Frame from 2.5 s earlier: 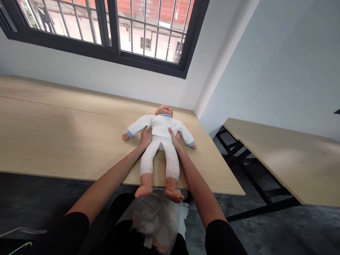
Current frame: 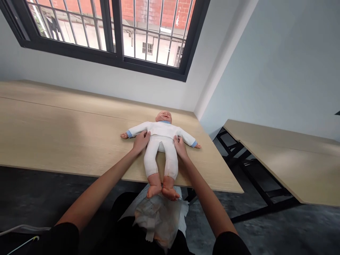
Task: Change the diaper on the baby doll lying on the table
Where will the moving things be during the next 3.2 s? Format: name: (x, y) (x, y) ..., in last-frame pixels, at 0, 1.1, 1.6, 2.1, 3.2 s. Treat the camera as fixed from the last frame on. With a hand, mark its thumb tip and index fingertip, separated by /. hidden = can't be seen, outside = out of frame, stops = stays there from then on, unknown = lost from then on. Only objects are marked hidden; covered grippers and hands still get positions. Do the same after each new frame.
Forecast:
left hand: (149, 132)/(151, 136) (148, 235)/(164, 216) (166, 239)/(176, 218) (163, 254)/(170, 210) (151, 215)/(159, 214)
right hand: (175, 136)/(174, 138) (183, 170)/(183, 164) stops

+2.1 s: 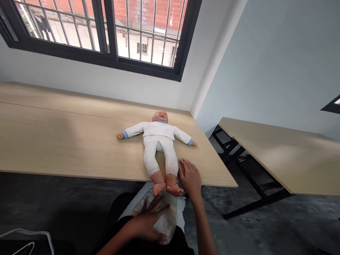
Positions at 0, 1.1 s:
left hand: (162, 249)/(168, 207) (149, 213)/(158, 211)

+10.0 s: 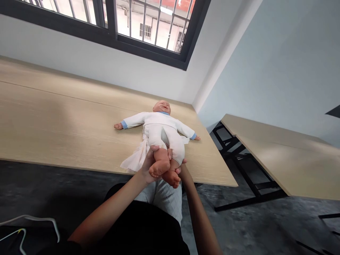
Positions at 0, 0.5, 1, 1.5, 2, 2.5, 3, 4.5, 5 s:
baby doll in white outfit: (161, 130) (160, 131) (160, 132) (160, 132) (157, 131) (156, 134) (155, 134) (158, 136) (158, 136)
white patterned diaper: hidden (154, 155) (157, 160) (157, 160) (153, 155) (148, 149) (160, 136) (159, 140) (158, 140)
left hand: (161, 145)/(169, 158) (148, 156)/(162, 159) (142, 165)/(145, 163) (130, 168)/(127, 150) (128, 168)/(126, 147) (133, 175)/(135, 156) (137, 186)/(144, 166) (166, 153)/(176, 142) (163, 151)/(175, 142)

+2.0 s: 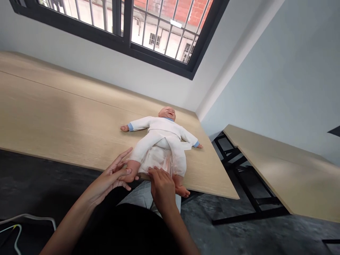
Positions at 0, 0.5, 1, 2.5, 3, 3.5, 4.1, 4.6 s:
white patterned diaper: (157, 160) (155, 153) (165, 141) (163, 145) stops
left hand: (134, 171)/(132, 150) (138, 178)/(140, 159) (142, 190)/(148, 170) (169, 159)/(180, 149) stops
right hand: (154, 177)/(146, 173) (163, 163)/(155, 157) (166, 119)/(163, 120) (182, 151)/(182, 150) (183, 146)/(183, 143) (176, 146)/(177, 144) (181, 157)/(184, 156) (191, 142)/(193, 140)

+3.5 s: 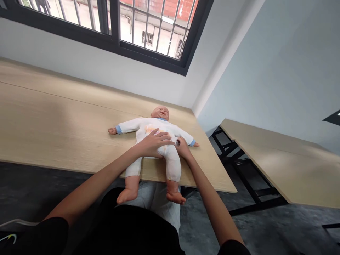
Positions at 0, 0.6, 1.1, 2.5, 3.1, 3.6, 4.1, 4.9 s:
left hand: (163, 154)/(174, 145) (164, 155)/(175, 146) (163, 154)/(174, 146) (167, 152)/(164, 141) (145, 124)/(147, 127) (146, 140)/(147, 136) unknown
right hand: (172, 143)/(173, 142) (177, 154)/(180, 152) (186, 138)/(188, 136) (168, 133)/(168, 135) stops

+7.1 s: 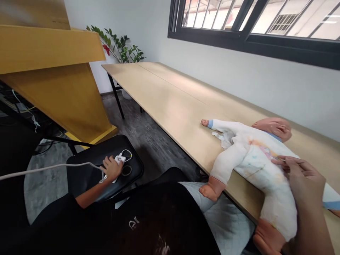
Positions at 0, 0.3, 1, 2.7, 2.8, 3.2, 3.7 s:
left hand: (121, 161)/(114, 158) (117, 161)/(106, 162) (144, 160)/(141, 155) (235, 134)/(229, 135) (246, 139)/(240, 139) (269, 152)/(261, 152) (264, 166)/(267, 158)
right hand: (284, 161)/(280, 160) (284, 161)/(281, 160) (284, 161)/(281, 160) (238, 145)/(242, 139) (238, 146)/(244, 139) (246, 149)/(249, 136) (312, 162)/(308, 152)

